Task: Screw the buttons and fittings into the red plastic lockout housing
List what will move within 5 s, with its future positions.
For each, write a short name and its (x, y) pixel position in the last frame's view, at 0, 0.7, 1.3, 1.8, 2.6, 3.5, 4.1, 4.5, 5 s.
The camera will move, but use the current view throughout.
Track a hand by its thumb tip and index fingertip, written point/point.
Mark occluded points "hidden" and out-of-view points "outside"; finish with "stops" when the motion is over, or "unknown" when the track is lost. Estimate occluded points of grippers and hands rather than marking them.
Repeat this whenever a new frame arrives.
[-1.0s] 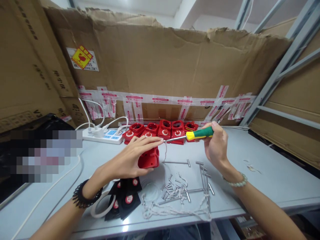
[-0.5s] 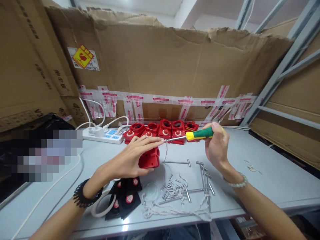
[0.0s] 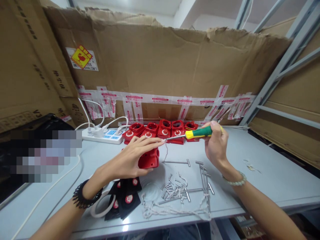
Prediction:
red plastic lockout housing: (149, 158) (149, 158) (149, 158) (150, 158) (150, 160) (150, 155) (154, 156) (154, 154) (154, 154)
short white string with screw: (166, 151) (164, 151) (165, 151) (166, 151) (167, 152) (167, 150) (165, 143) (163, 144) (162, 146)
left hand: (150, 166)/(164, 145) (149, 167)/(165, 144) (149, 167)/(165, 145) (150, 168)/(164, 144) (150, 169)/(165, 146) (152, 169)/(160, 139) (156, 172)/(159, 142) (157, 169)/(159, 140) (158, 168)/(157, 138)

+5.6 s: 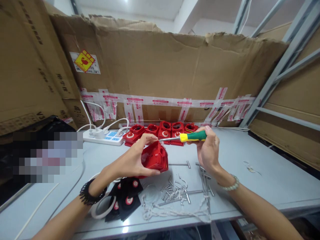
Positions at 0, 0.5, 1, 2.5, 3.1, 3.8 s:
green and yellow screwdriver: (186, 137) (186, 138) (186, 137) (207, 153) (208, 146) (195, 143)
short white string with screw: (162, 147) hidden hidden (190, 170) (178, 168) (170, 160)
left hand: (159, 172)/(158, 142) (159, 172)/(157, 140) (159, 173)/(157, 140) (155, 166)/(160, 144) (159, 169)/(163, 149) (159, 174)/(164, 146)
right hand: (206, 125)/(198, 132) (204, 126)/(198, 133) (206, 126)/(197, 133) (207, 138)/(211, 146) (218, 130)/(217, 139) (210, 130)/(205, 137)

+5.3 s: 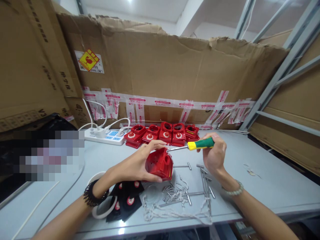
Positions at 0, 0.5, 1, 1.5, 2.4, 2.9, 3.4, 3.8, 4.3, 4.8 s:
red plastic lockout housing: (160, 164) (161, 165) (160, 164) (160, 164) (160, 164) (160, 162) (159, 160) (156, 157) (156, 157) (154, 155)
green and yellow screwdriver: (194, 145) (193, 145) (193, 145) (195, 148) (196, 145) (195, 146) (197, 146) (188, 136) (186, 135) (184, 135)
left hand: (162, 182)/(166, 148) (162, 183)/(167, 148) (162, 182)/(166, 147) (161, 178)/(167, 151) (162, 180)/(168, 155) (161, 179)/(165, 146) (161, 178)/(165, 147) (159, 172)/(162, 144) (159, 172)/(162, 142) (158, 170)/(161, 142)
right hand: (212, 135)/(205, 140) (211, 134)/(204, 140) (210, 135)/(203, 140) (214, 138)/(206, 143) (217, 136)/(207, 140) (213, 136)/(205, 141) (211, 135)/(208, 134) (199, 133)/(196, 125) (195, 126)/(195, 130) (194, 123)/(199, 132)

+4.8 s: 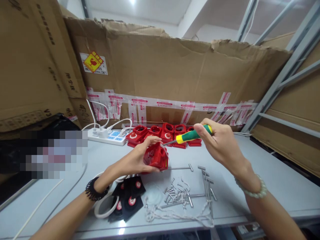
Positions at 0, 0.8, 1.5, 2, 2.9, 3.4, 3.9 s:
green and yellow screwdriver: (186, 137) (186, 136) (186, 135) (184, 135) (184, 133) (182, 130) (199, 119)
right hand: (197, 125)/(202, 134) (196, 124)/(202, 134) (198, 129)/(194, 128) (193, 130)/(196, 129) (193, 125)/(196, 126) (188, 125)/(191, 122) (209, 107)/(213, 108)

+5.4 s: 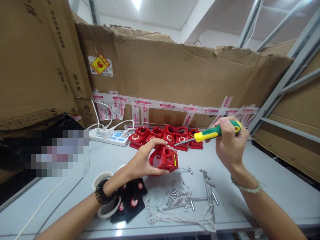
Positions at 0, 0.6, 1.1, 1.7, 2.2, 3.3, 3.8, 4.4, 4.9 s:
green and yellow screwdriver: (206, 135) (194, 134) (193, 136) (194, 137) (192, 135) (180, 124) (176, 123) stops
right hand: (221, 121)/(214, 128) (206, 119)/(203, 127) (205, 120)/(203, 129) (203, 123)/(203, 130) (201, 121)/(201, 128) (179, 106)/(187, 117) (181, 103)/(178, 110) (180, 112)/(176, 109) (180, 106)/(187, 116)

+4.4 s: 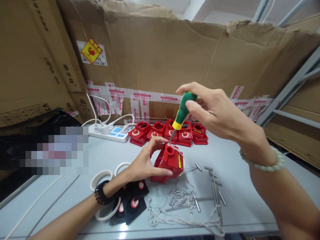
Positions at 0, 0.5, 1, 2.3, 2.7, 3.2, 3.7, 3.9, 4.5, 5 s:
green and yellow screwdriver: (180, 119) (181, 119) (178, 119) (182, 120) (181, 118) (180, 119) (178, 116) (178, 117) (179, 116) (206, 122)
left hand: (171, 174)/(168, 143) (171, 172)/(166, 143) (170, 174)/(168, 144) (169, 168)/(164, 140) (169, 167)/(168, 136) (169, 167)/(167, 136) (169, 169)/(168, 137) (169, 168)/(167, 136) (169, 168)/(168, 138) (169, 169)/(165, 133)
right hand: (185, 103)/(180, 99) (185, 96)/(194, 109) (175, 95)/(177, 97) (188, 109)/(189, 104) (183, 111)/(181, 103) (179, 105)/(180, 105) (181, 95)/(183, 98) (177, 97)/(184, 107) (177, 91)/(189, 107) (195, 104)/(199, 105)

